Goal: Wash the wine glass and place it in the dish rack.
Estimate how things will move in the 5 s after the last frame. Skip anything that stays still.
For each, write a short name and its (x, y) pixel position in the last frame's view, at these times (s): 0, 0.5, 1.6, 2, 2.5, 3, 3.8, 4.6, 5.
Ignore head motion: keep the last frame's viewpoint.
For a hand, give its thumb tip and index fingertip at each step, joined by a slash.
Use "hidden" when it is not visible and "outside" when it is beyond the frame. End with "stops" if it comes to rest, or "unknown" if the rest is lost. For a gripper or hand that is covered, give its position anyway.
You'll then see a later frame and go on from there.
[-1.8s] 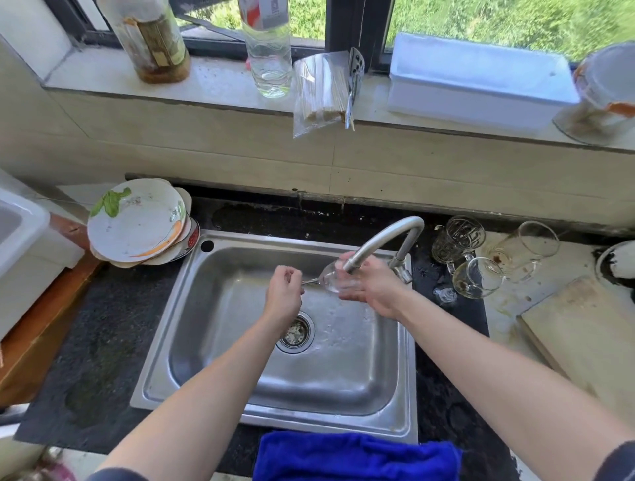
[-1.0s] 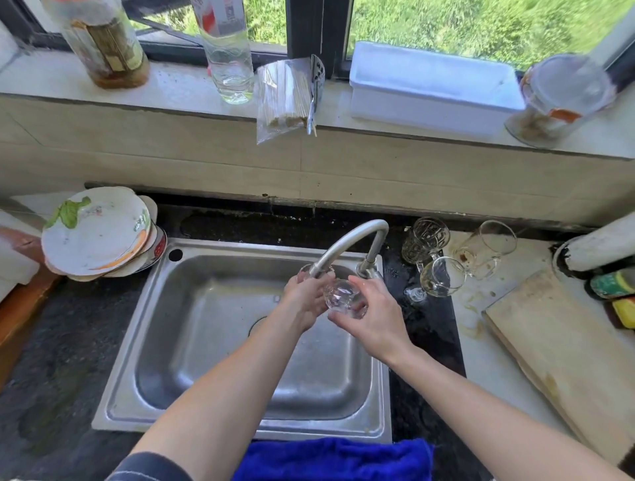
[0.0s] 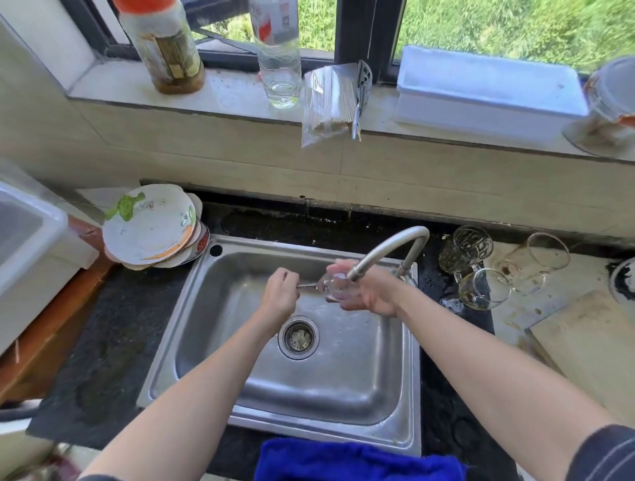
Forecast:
small clear wine glass: (328, 286) (331, 293) (334, 287) (368, 302) (374, 309) (387, 310) (365, 315) (345, 290) (378, 326)
left hand: (294, 276)/(296, 283) (303, 284)/(306, 289) (300, 278)/(306, 278) (361, 292)/(345, 282) (361, 291)/(357, 280) (358, 279)/(368, 278) (347, 289)/(354, 278) (292, 300)/(295, 311) (307, 323)/(306, 333)
right hand: (332, 270)/(325, 275) (329, 310)/(323, 287) (334, 290)/(343, 276) (368, 313)/(379, 291) (379, 304)/(386, 300) (405, 300)/(394, 314) (376, 318)/(370, 320) (341, 278)/(337, 284) (381, 315)/(375, 331)

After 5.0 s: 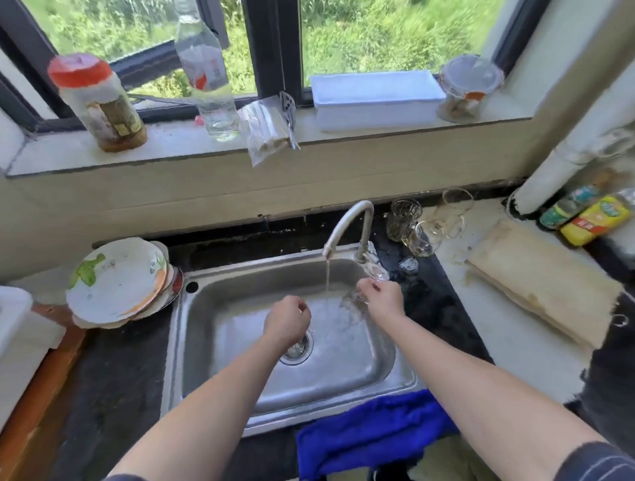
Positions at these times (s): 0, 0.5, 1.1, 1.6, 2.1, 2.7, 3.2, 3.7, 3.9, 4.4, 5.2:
small clear wine glass: (361, 294) (626, 398) hidden hidden hidden hidden hidden hidden hidden hidden hidden
left hand: (304, 309)/(305, 318) (492, 352)/(488, 367) outside unknown
right hand: (361, 281)/(360, 297) outside/(626, 406) unknown

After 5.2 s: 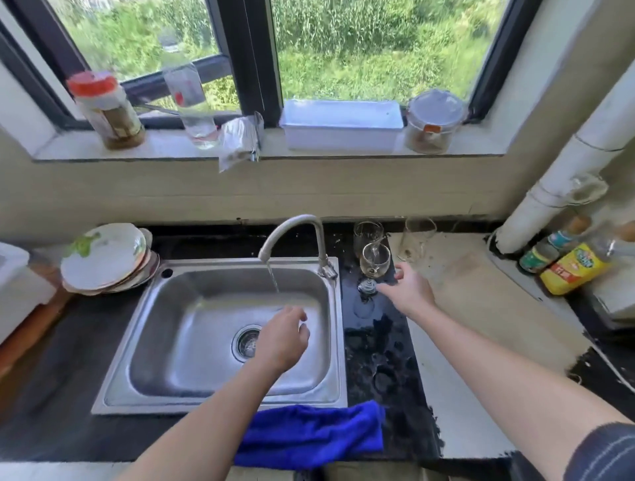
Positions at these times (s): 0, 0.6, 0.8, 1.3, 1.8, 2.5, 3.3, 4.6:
larger clear wine glass: (373, 267) (351, 263) (310, 277) (264, 305) (266, 299) (264, 293) (268, 296) (253, 275)
left hand: (303, 321)/(304, 315) (293, 317)/(294, 323) (277, 311)/(284, 323) (244, 329)/(247, 333) (242, 312)/(243, 313) (240, 306)/(242, 315) (245, 305)/(248, 310) (215, 268)/(217, 269)
right hand: (375, 285)/(394, 266) (344, 254)/(359, 242) (305, 261)/(320, 256) (250, 291)/(261, 271) (247, 279)/(263, 272) (251, 282)/(258, 267) (247, 276)/(261, 270) (262, 270)/(265, 273)

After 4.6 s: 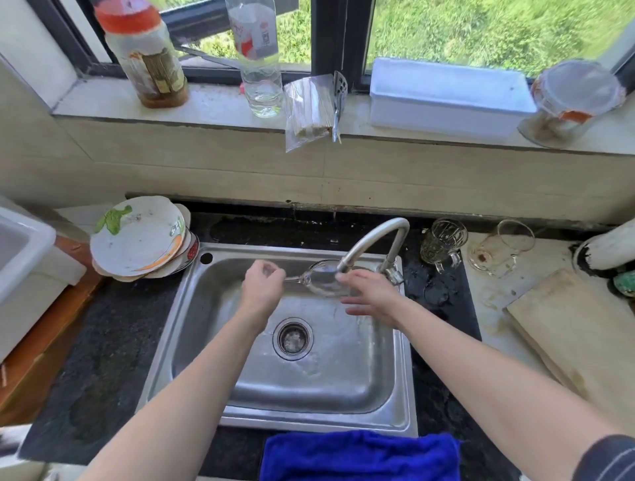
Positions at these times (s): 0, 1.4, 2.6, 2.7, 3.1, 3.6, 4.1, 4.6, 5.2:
larger clear wine glass: (317, 279) (328, 278) (325, 293) (323, 289) (318, 285) (312, 294) (320, 282) (326, 294) (327, 297)
left hand: (279, 272)/(280, 272) (305, 267)/(311, 264) (303, 282)/(305, 291) (305, 281)/(307, 291) (298, 284)/(300, 299) (294, 281)/(293, 288) (303, 287)/(306, 289) (307, 313)/(310, 320) (308, 317)/(311, 310)
right hand: (335, 279)/(335, 280) (337, 296)/(322, 283) (328, 321)/(314, 297) (323, 314)/(314, 292) (318, 301)/(313, 296) (338, 322)/(323, 312) (315, 289)/(317, 295) (324, 307)/(325, 298) (314, 305)/(316, 299)

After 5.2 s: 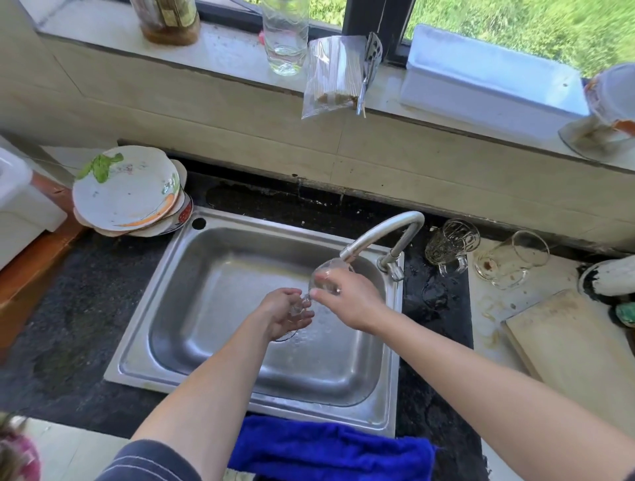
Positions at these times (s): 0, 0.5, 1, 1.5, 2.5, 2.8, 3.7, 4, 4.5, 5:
left hand: (298, 301)/(303, 294) (295, 305)/(299, 307) (298, 305)/(302, 309) (291, 271)/(284, 271) (288, 291)/(286, 293) (296, 298)/(294, 301) (286, 298)/(285, 300) (290, 299)/(287, 306) (281, 306)/(279, 304) (277, 296)/(277, 294)
right hand: (309, 292)/(311, 285) (304, 307)/(304, 287) (312, 289)/(319, 281) (320, 279)/(327, 262) (320, 263)/(325, 252) (317, 282)/(322, 269) (339, 262)/(342, 264) (341, 247)/(337, 254) (314, 279)/(318, 270) (343, 250)/(323, 264)

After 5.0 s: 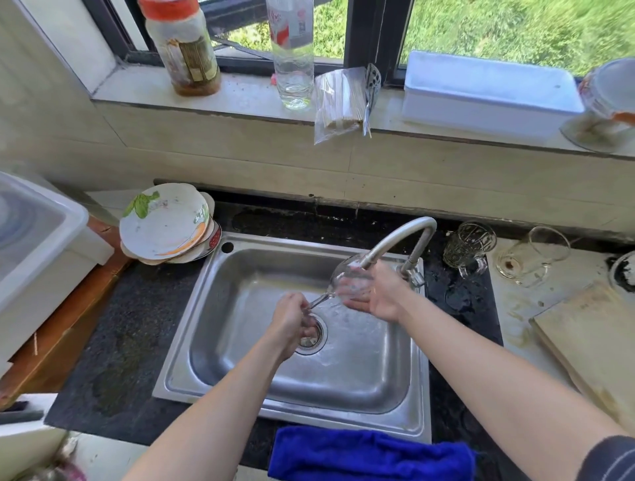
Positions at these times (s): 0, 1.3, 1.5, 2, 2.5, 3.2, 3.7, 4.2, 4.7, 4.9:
larger clear wine glass: (344, 284) (406, 298) (421, 293) (387, 305) (358, 289) (356, 281) (430, 328) outside hidden hidden
left hand: (304, 308)/(304, 305) (379, 266)/(382, 280) (382, 267)/(396, 276) (384, 267)/(391, 270) (355, 267)/(365, 270) (290, 275)/(297, 279) (358, 313)/(359, 320) outside outside unknown
right hand: (362, 259)/(344, 274) (403, 311)/(416, 277) (423, 294)/(438, 277) (400, 309)/(393, 322) (346, 304)/(350, 291) (345, 261)/(346, 270) (433, 309)/(423, 315) outside unknown

